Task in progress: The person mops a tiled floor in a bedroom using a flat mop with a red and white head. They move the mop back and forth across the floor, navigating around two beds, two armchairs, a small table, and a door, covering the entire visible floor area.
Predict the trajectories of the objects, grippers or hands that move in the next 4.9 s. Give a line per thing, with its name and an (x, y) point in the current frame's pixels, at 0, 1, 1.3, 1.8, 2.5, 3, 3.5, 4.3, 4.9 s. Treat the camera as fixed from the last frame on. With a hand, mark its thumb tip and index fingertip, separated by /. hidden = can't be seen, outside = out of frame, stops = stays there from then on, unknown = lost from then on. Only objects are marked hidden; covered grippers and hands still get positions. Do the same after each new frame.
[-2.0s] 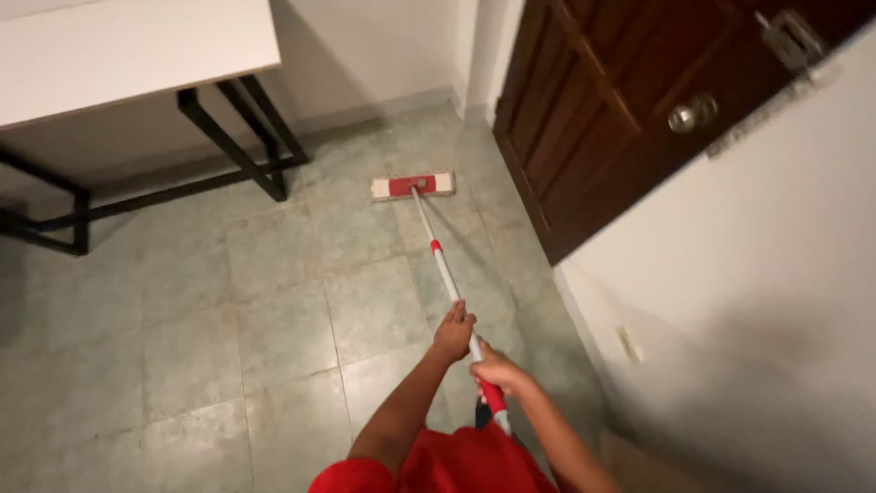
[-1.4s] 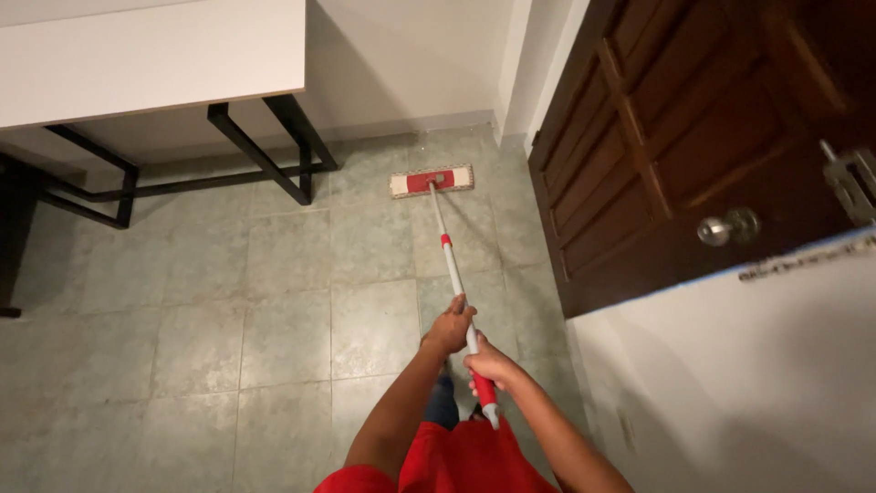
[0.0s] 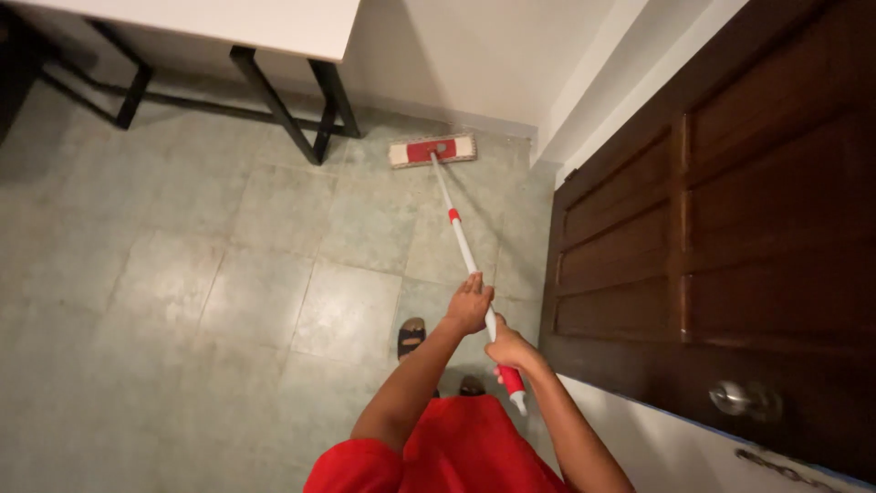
flat mop with red and white head: (454, 216) (331, 323) (277, 310) (205, 281) (122, 216) (72, 202) outside outside outside
left hand: (495, 308)/(492, 290) (425, 349)/(427, 346) (384, 328)/(385, 326) (322, 300)/(322, 294) (256, 229)/(241, 215) (205, 211)/(176, 196) (108, 217)/(88, 206) outside outside
right hand: (490, 350)/(492, 320) (452, 436)/(436, 381) (401, 408)/(385, 358) (325, 350)/(311, 310) (245, 228)/(230, 210) (199, 203)/(194, 200) (85, 213)/(85, 216) outside outside

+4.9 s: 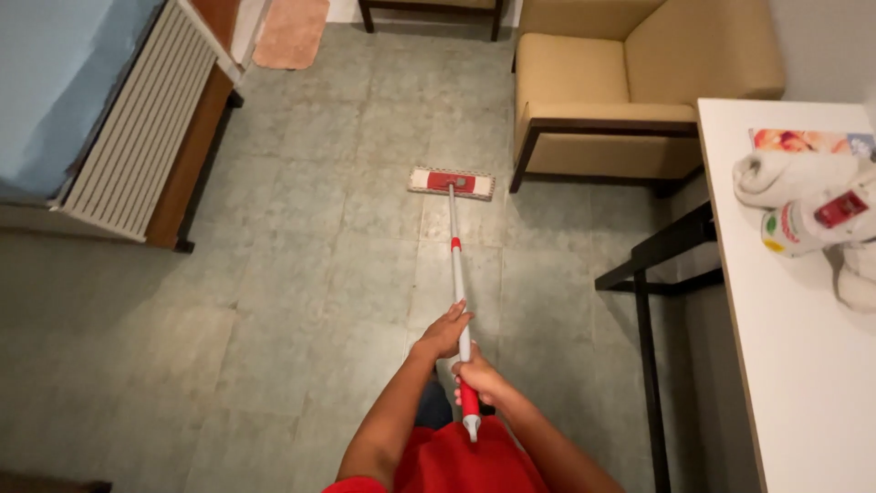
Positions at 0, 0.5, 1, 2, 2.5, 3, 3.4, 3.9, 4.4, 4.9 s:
flat mop with red and white head: (456, 244) (452, 160) (452, 115) (449, 39) (407, 17) (370, 2) outside outside outside outside
left hand: (475, 342)/(476, 312) (461, 249)/(472, 226) (470, 196)/(480, 180) (503, 94)/(498, 80) (472, 61)/(465, 48) (447, 37)/(440, 33) (432, 17)/(423, 17) outside outside outside
right hand: (457, 370)/(460, 344) (450, 261)/(461, 251) (456, 209)/(476, 196) (521, 98)/(512, 85) (494, 61)/(480, 53) (468, 25)/(448, 18) outside outside outside outside

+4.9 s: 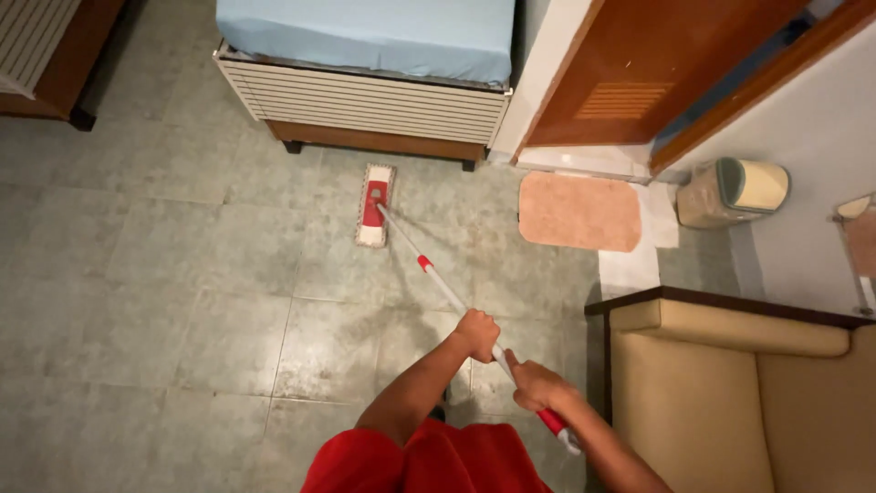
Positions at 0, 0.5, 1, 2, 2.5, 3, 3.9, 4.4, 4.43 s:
flat mop with red and white head: (424, 263) (412, 233) (401, 224) (277, 185) (228, 173) (159, 140) (11, 142) outside outside
left hand: (496, 356)/(489, 339) (492, 306)/(485, 295) (497, 262)/(477, 242) (381, 213)/(365, 198) (334, 183)/(321, 168) (257, 155)/(250, 144) (128, 143)/(111, 144) (78, 153)/(62, 157) (74, 153)/(59, 157)
right hand: (532, 396)/(509, 349) (525, 326)/(503, 296) (516, 293)/(494, 255) (399, 205)/(378, 188) (345, 182)/(332, 181) (265, 156)/(264, 160) (134, 163)/(135, 158) (78, 175)/(78, 171) (74, 174)/(73, 171)

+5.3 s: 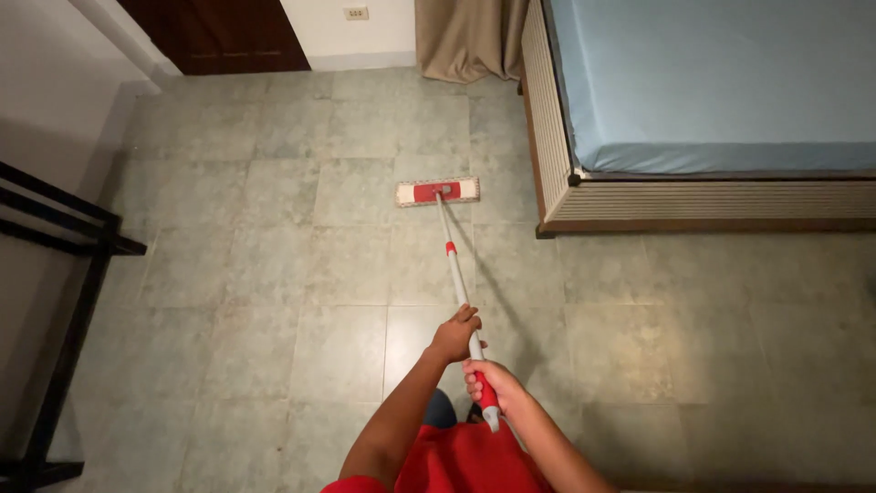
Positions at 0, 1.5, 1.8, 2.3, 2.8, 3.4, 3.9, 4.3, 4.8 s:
flat mop with red and white head: (450, 249) (464, 71) (453, 46) (400, 35) (339, 17) outside outside outside outside
left hand: (489, 345)/(481, 324) (519, 156)/(514, 132) (513, 104)/(508, 96) (482, 88)/(470, 76) (425, 52)/(416, 45) (375, 23)/(363, 16) outside outside outside
right hand: (463, 371)/(465, 364) (530, 144)/(523, 141) (538, 113)/(531, 111) (504, 68)/(496, 76) (442, 22)/(439, 29) outside outside outside outside

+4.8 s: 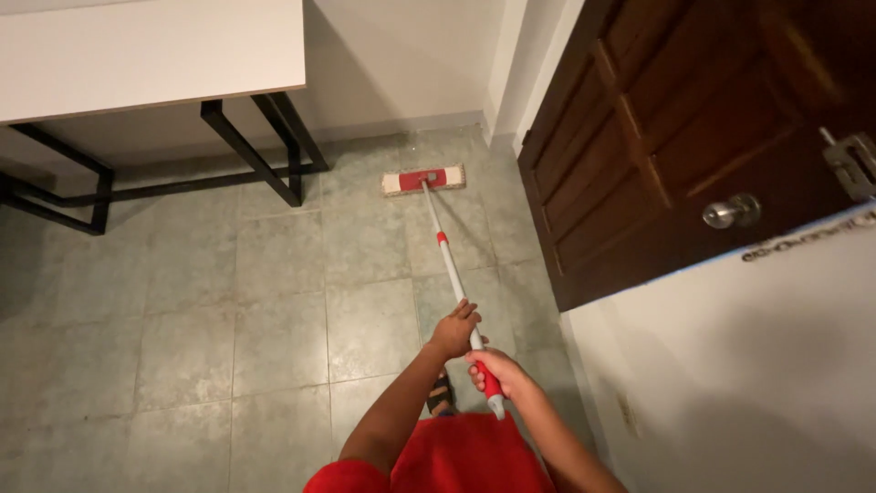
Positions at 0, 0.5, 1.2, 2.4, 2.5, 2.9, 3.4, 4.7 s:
flat mop with red and white head: (442, 240) (431, 188) (413, 192) (336, 336) (327, 348) (299, 357) (260, 342) (33, 406)
left hand: (489, 337)/(481, 318) (480, 271)/(478, 253) (487, 248)/(484, 238) (435, 349)/(436, 350) (429, 355)/(429, 355) (407, 343)/(407, 341) (364, 316)/(365, 313) (171, 376)/(163, 368)
right hand: (462, 358)/(468, 357) (481, 299)/(475, 300) (512, 281)/(510, 264) (479, 396)/(469, 364) (476, 389)/(468, 367) (447, 363)/(437, 355) (399, 327)/(395, 327) (177, 391)/(181, 386)

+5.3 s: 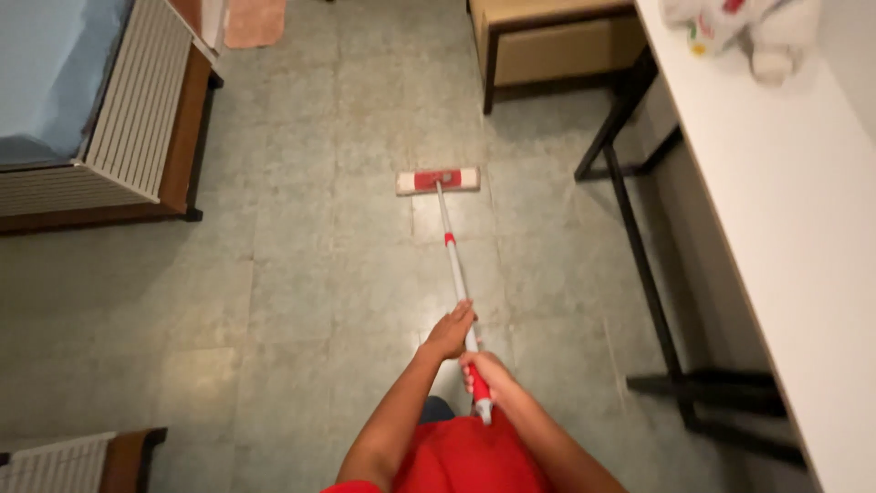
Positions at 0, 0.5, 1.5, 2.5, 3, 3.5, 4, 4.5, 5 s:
flat mop with red and white head: (449, 240) (444, 182) (430, 75) outside outside outside outside outside outside
left hand: (482, 341)/(478, 317) (483, 276)/(477, 259) (465, 159)/(465, 140) (483, 56)/(489, 37) outside outside outside outside outside
right hand: (460, 364)/(466, 367) (462, 291)/(468, 292) (448, 163)/(451, 161) (489, 42)/(488, 46) outside outside outside outside outside

